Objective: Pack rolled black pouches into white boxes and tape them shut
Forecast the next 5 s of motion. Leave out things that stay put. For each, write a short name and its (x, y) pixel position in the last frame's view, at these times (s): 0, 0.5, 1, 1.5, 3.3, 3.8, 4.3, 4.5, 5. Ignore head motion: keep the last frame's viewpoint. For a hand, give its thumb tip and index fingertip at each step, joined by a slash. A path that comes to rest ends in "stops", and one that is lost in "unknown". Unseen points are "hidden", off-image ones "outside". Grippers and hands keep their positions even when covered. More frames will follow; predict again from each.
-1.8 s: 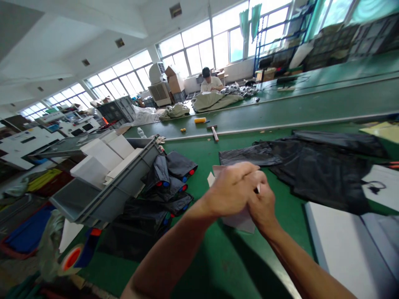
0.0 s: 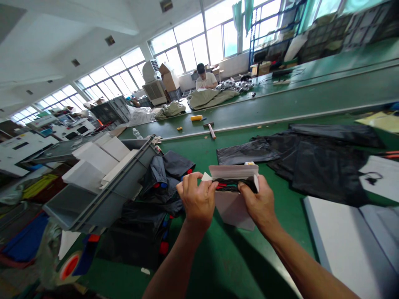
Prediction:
white cardboard box: (235, 202) (235, 202) (233, 205) (234, 204) (236, 197) (234, 193) (232, 190) stops
black drawstring pouch: (234, 184) (233, 183) (231, 186) (232, 186) (237, 176) (232, 172) hidden hidden hidden
left hand: (213, 182)/(212, 184) (210, 185)/(211, 189) (211, 192)/(209, 196) (208, 186)/(207, 185) (216, 174)/(219, 168) (219, 170)/(220, 167) (213, 171)/(219, 168) (212, 170)/(214, 165) (215, 172)/(211, 160)

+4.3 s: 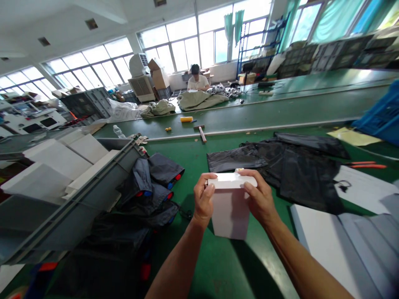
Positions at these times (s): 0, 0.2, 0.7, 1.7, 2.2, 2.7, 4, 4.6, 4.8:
white cardboard box: (230, 207) (230, 208) (230, 207) (231, 202) (225, 193) (218, 187) (231, 198) (230, 196) (229, 194)
left hand: (209, 183)/(214, 179) (208, 182)/(208, 175) (212, 184)/(206, 170) (215, 189)/(218, 182) (207, 184)/(211, 181) (212, 177)/(210, 177) (215, 201)/(217, 203) (214, 197)/(214, 198) (214, 196)/(215, 196)
right hand: (245, 183)/(240, 175) (240, 182)/(240, 174) (237, 183)/(237, 180) (242, 193)/(239, 186) (232, 191)/(231, 180) (223, 178)/(224, 172) (243, 174)/(243, 176) (243, 181)/(241, 183) (242, 183)/(241, 186)

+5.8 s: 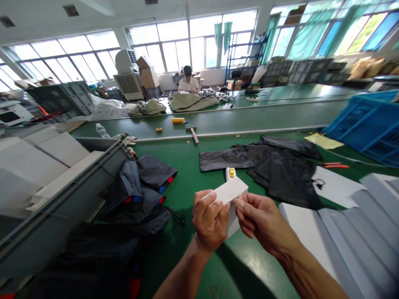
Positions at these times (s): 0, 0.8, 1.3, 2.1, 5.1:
white cardboard box: (231, 204) (227, 209) (224, 206) (248, 227) hidden
small piece of clear tape: (238, 199) (228, 198) (222, 196) hidden hidden
left hand: (224, 205)/(224, 208) (222, 209)/(226, 188) (217, 206)/(224, 186) (240, 193)/(231, 181) unknown
right hand: (236, 198)/(243, 216) (228, 198)/(236, 210) (222, 194)/(233, 211) (259, 215)/(255, 219) unknown

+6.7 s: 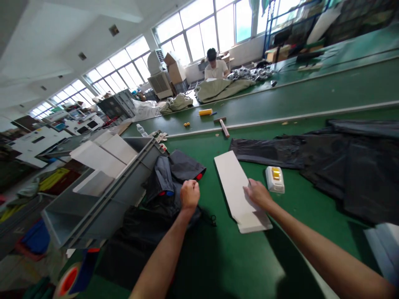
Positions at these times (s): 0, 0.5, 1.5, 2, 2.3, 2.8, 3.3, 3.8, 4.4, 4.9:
white cardboard box: (240, 190) (235, 174) stops
black drawstring pouch: (186, 166) (187, 166) outside outside (248, 297) (253, 275) (269, 289) (266, 283) (270, 287) (264, 283)
left hand: (197, 185)/(197, 185) (194, 183)/(189, 177) (203, 272)/outside outside outside (213, 239)/(200, 229) (258, 290)/(249, 249) (217, 228)/(213, 233) (213, 236)/(212, 236) (210, 233)/(211, 243)
right hand: (248, 188)/(249, 179) (206, 172)/(204, 165) (263, 267)/(281, 278) (288, 293)/outside (318, 267)/(318, 268) (300, 267)/(309, 282) (315, 263)/(324, 271) (307, 250)/(321, 266) (309, 259)/(313, 255) (307, 248)/(319, 264)

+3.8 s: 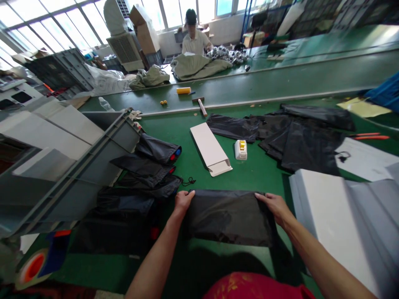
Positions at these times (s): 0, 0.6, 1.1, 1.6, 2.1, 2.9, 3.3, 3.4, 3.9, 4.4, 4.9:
black drawstring pouch: (228, 217) (231, 218) (227, 216) (225, 219) (223, 220) (217, 240) (217, 245) (218, 239) (249, 211) (246, 205) (251, 212)
left hand: (193, 191)/(190, 195) (190, 197)/(190, 198) (188, 195)/(189, 203) (186, 195)/(186, 202) (219, 239)/(211, 208) (194, 258)/(191, 235) (194, 252)/(191, 235) (196, 233)/(190, 222) (213, 168)/(207, 170) (205, 174)/(204, 177) (203, 176)/(202, 182)
right hand: (255, 193)/(262, 200) (256, 197)/(258, 195) (256, 191)/(261, 199) (251, 194)/(256, 201) (223, 226)/(221, 206) (230, 258)/(231, 234) (234, 254)/(234, 240) (235, 249)/(235, 239) (254, 215)/(253, 216) (250, 201)/(248, 203) (249, 204)/(247, 207)

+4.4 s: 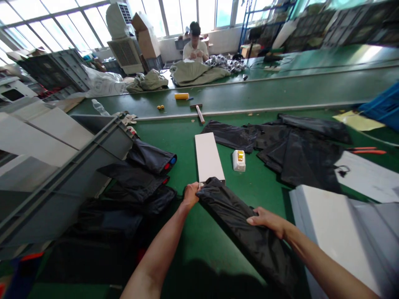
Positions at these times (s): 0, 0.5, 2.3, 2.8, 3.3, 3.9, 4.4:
white cardboard box: (209, 159) (209, 163) (202, 177) (229, 172) (214, 208) (235, 206) (258, 219)
black drawstring pouch: (246, 228) (252, 237) hidden (269, 160) (219, 184) (233, 185) (259, 193)
left hand: (201, 186)/(200, 190) (199, 189)/(198, 195) (190, 150)/(182, 152) (192, 165)/(192, 173) (220, 235)/(213, 246) (224, 194)/(202, 166) (261, 207)/(259, 187)

